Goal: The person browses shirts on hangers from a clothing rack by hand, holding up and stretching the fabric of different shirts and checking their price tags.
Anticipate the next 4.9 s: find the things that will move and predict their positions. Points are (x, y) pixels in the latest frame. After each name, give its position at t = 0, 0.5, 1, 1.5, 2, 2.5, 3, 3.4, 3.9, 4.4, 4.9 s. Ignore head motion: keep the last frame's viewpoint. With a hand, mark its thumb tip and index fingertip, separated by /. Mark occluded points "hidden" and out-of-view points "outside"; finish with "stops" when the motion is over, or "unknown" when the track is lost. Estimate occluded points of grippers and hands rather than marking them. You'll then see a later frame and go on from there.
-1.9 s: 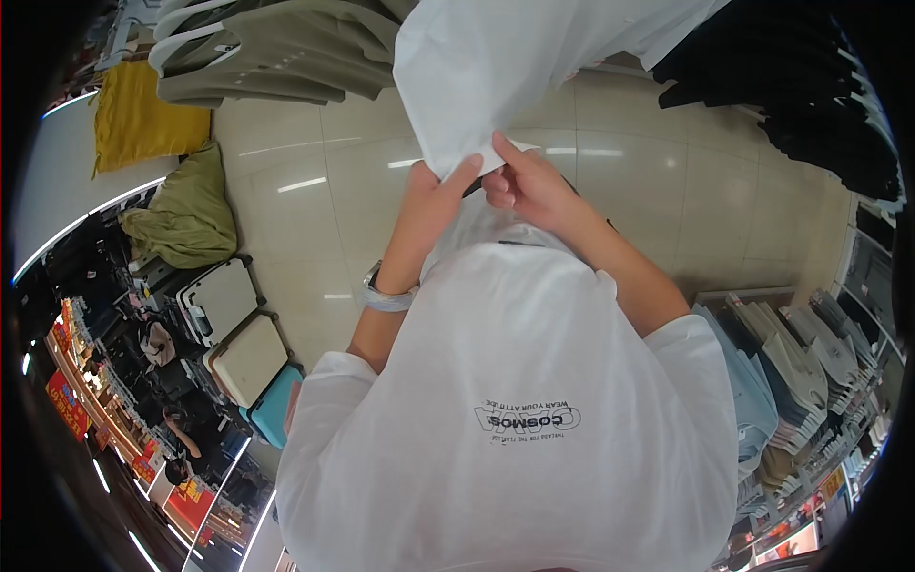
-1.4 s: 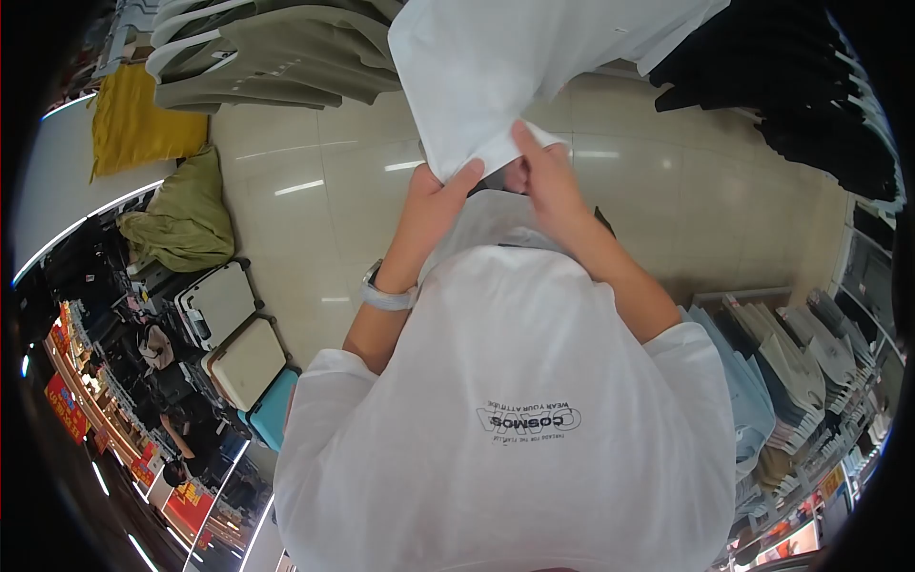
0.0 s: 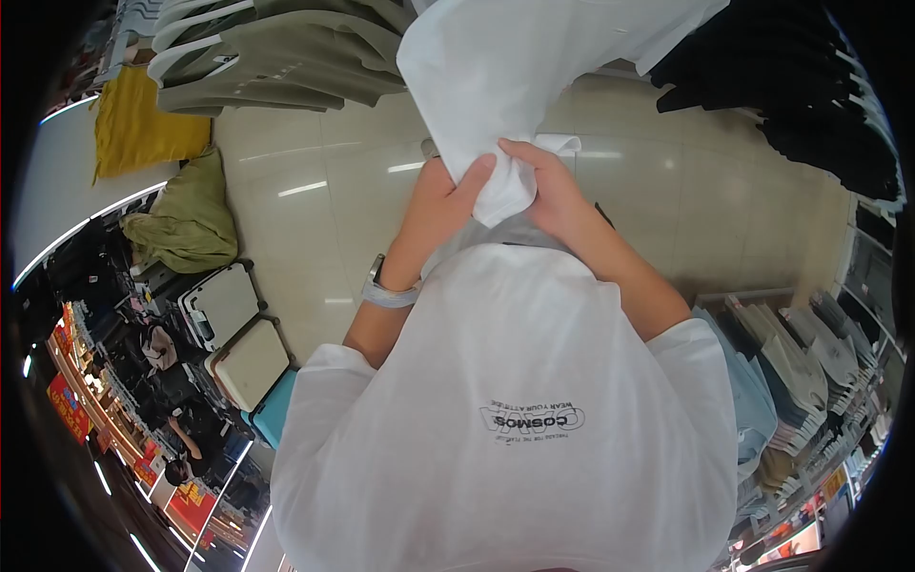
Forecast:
white T-shirt on hanger: (503, 64) (504, 59) (510, 59) (501, 58) (500, 57) (503, 60) (501, 58) (503, 57) (502, 57) (508, 56) (525, 43)
left hand: (489, 154)/(495, 162) (478, 144)/(478, 152) (501, 168)/(496, 174) (449, 135)/(461, 154) (509, 174)/(510, 170) (509, 169)/(511, 160) (500, 146)/(506, 154) (517, 169)/(517, 176) (488, 186)/(490, 183) (498, 225)/(482, 244) (375, 120)/(375, 117)
right hand: (507, 135)/(493, 138) (492, 142)/(482, 145) (495, 140)/(490, 139) (511, 129)/(498, 131) (509, 127)/(498, 134) (515, 122)/(509, 123) (513, 126)/(506, 161) (522, 112)/(502, 148) (533, 122)/(515, 138) (539, 114)/(525, 139) (513, 164)/(523, 180)

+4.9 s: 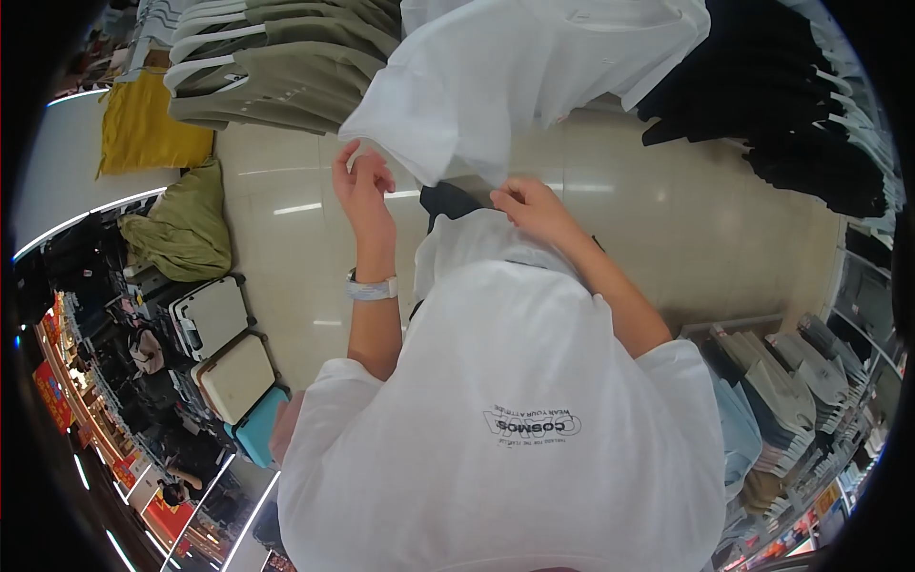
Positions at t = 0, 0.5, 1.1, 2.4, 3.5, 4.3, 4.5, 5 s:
white T-shirt on hanger: (508, 83) (553, 40) (543, 26) (583, 9) stops
white paper price tags: hidden hidden hidden (626, 39) (618, 63) (615, 69) (618, 77) (639, 75)
left hand: (368, 151)/(369, 148) (497, 147)/(495, 119) (587, 43)/(567, 3) (613, 26)/(617, 38) (586, 61)/(583, 79) (578, 60)/(575, 81) (601, 66)/(594, 84) (640, 120)/(611, 114)
right hand: (494, 197)/(503, 211) (611, 69)/(609, 61) (580, 5)/(592, 3) (631, 76)/(623, 49) (690, 64)/(680, 88) (678, 73)/(690, 100) (645, 87)/(629, 105) (659, 78)/(613, 69)

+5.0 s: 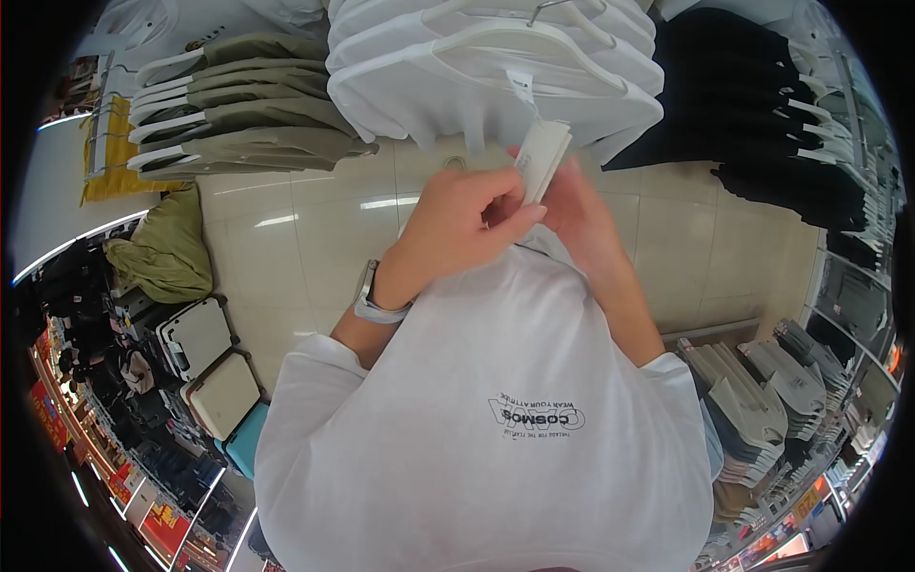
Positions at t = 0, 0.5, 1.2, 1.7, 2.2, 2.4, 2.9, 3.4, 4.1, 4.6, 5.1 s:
white T-shirt on hanger: (486, 86) (486, 86) (486, 86) (486, 86) (486, 86) (486, 86) (493, 97) (489, 106) (475, 109) stops
white paper price tags: (540, 162) (555, 181) (549, 192) (541, 202) (534, 188) (543, 153) (557, 116) hidden hidden hidden hidden
left hand: (534, 216)/(502, 215) (532, 250)/(515, 212) (534, 262)/(520, 191) (521, 254)/(515, 194) (527, 261)/(529, 178) (518, 197)/(511, 125) (507, 131)/(496, 83) (502, 147)/(493, 101) (460, 148)/(475, 136) (344, 214)/(365, 203) (190, 209)/(188, 194)
right hand: (562, 164)/(519, 150) (604, 142)/(524, 142) (604, 151)/(517, 150) (584, 162)/(507, 159) (545, 172)/(523, 172) (570, 146)/(558, 151) (581, 122)/(579, 111) (567, 102)/(570, 88) (478, 147)/(479, 137) (365, 218)/(365, 208) (285, 220)/(287, 207)

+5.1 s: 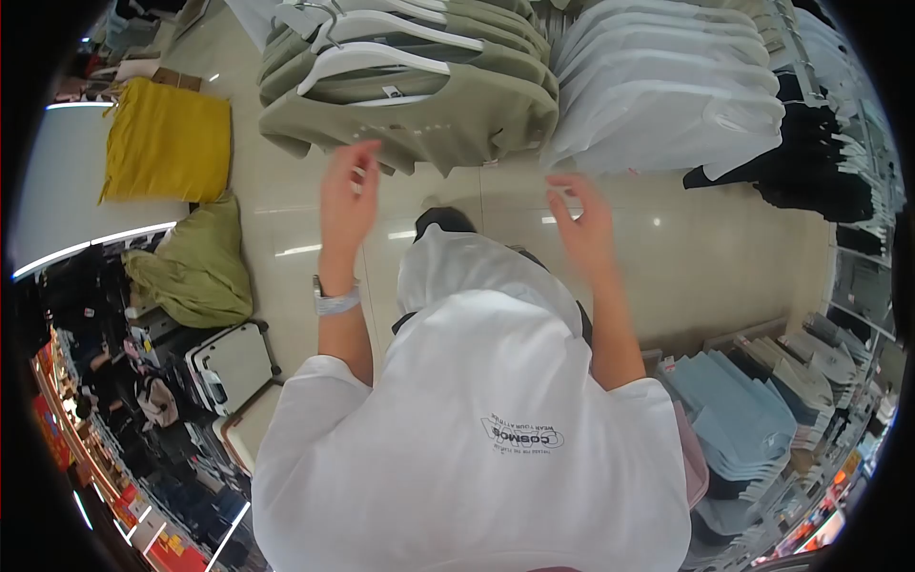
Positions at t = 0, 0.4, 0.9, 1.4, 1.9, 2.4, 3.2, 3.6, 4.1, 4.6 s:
olive green T-shirt on hanger: (407, 122) (418, 125) (412, 133) (424, 137) (444, 144) (473, 157) (427, 169) (441, 181) (465, 143) (469, 143)
left hand: (376, 167)/(378, 145) (308, 105)/(298, 92) (328, 100)/(318, 100) (301, 125)/(294, 117) (386, 200)/(379, 203) (568, 252)/(559, 271) (529, 265)/(505, 273) (552, 245)/(545, 250) (573, 294)/(565, 294) (587, 306)/(583, 305)
right hand: (553, 197)/(553, 183) (512, 100)/(529, 72) (453, 154)/(460, 134) (536, 134)/(554, 117) (564, 205)/(558, 209) (613, 237)/(580, 245) (516, 326)/(531, 319) (582, 262)/(545, 260) (597, 267)/(579, 263) (597, 262)/(576, 272)

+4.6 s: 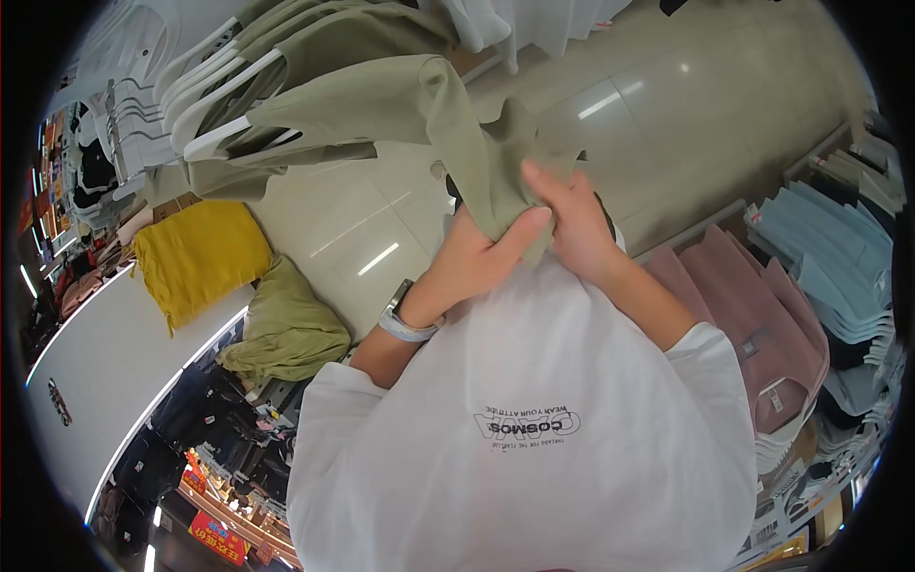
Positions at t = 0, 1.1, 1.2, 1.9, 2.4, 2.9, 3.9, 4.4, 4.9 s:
olive green T-shirt on hanger: (375, 112) (364, 135) (358, 141) (333, 127) (290, 149) (345, 172) (397, 218) (346, 216) (332, 228)
left hand: (540, 215)/(543, 214) (548, 237)/(539, 233) (560, 239)/(553, 233) (238, 195)/(222, 196) (236, 184)/(226, 183) (285, 223)/(269, 206) (342, 285)/(330, 252) (336, 266)/(305, 252) (332, 274)/(312, 264)
right hand: (535, 153)/(519, 178) (516, 150)/(535, 185) (490, 163)/(520, 169) (505, 7)/outside (358, 65)/(353, 45) (460, 73)/(489, 67) (639, 90)/(659, 174) (533, 256)/(638, 243) (356, 157)/(415, 176)

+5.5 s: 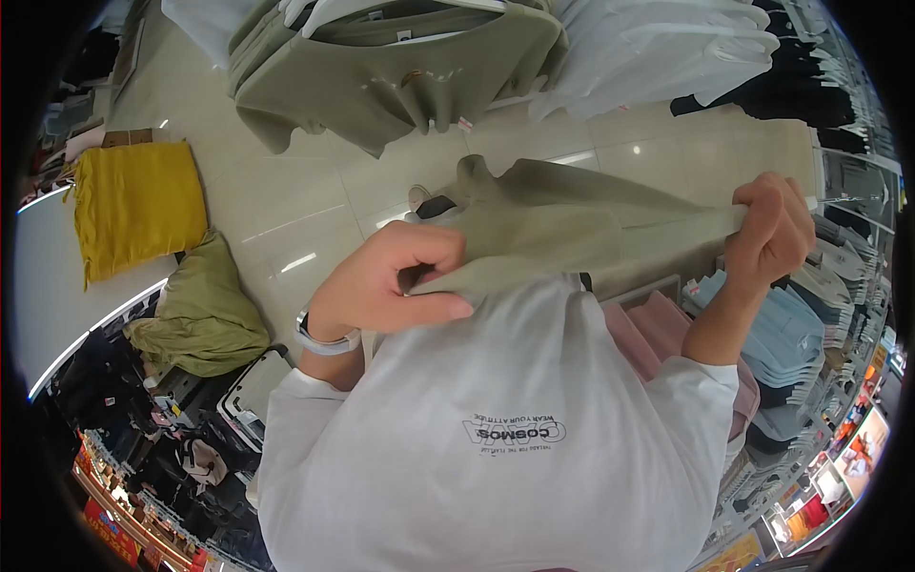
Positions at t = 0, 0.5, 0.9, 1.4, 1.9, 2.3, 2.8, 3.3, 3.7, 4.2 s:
olive green T-shirt on hanger: (572, 229) (565, 275) (578, 235) (601, 256) (587, 198) (575, 202) (573, 258) (557, 236) (554, 200) (665, 237)
left hand: (464, 306)/(442, 286) (422, 413)/(406, 387) (426, 261)/(409, 264) (460, 331)/(452, 302) (398, 167)/(406, 157) (377, 210)/(383, 204) (462, 299)/(448, 282) (379, 248)/(372, 236) (384, 195)/(368, 163) (525, 245)/(502, 223)
right hand: (767, 178)/(747, 203) (792, 196)/(765, 218) (803, 182)/(775, 204) (829, 223)/(788, 238) (815, 191)/(777, 213) (801, 182)/(768, 204) (794, 191)/(760, 211) (808, 196)/(775, 217) (730, 179)/(729, 227) (535, 197)/(573, 228)

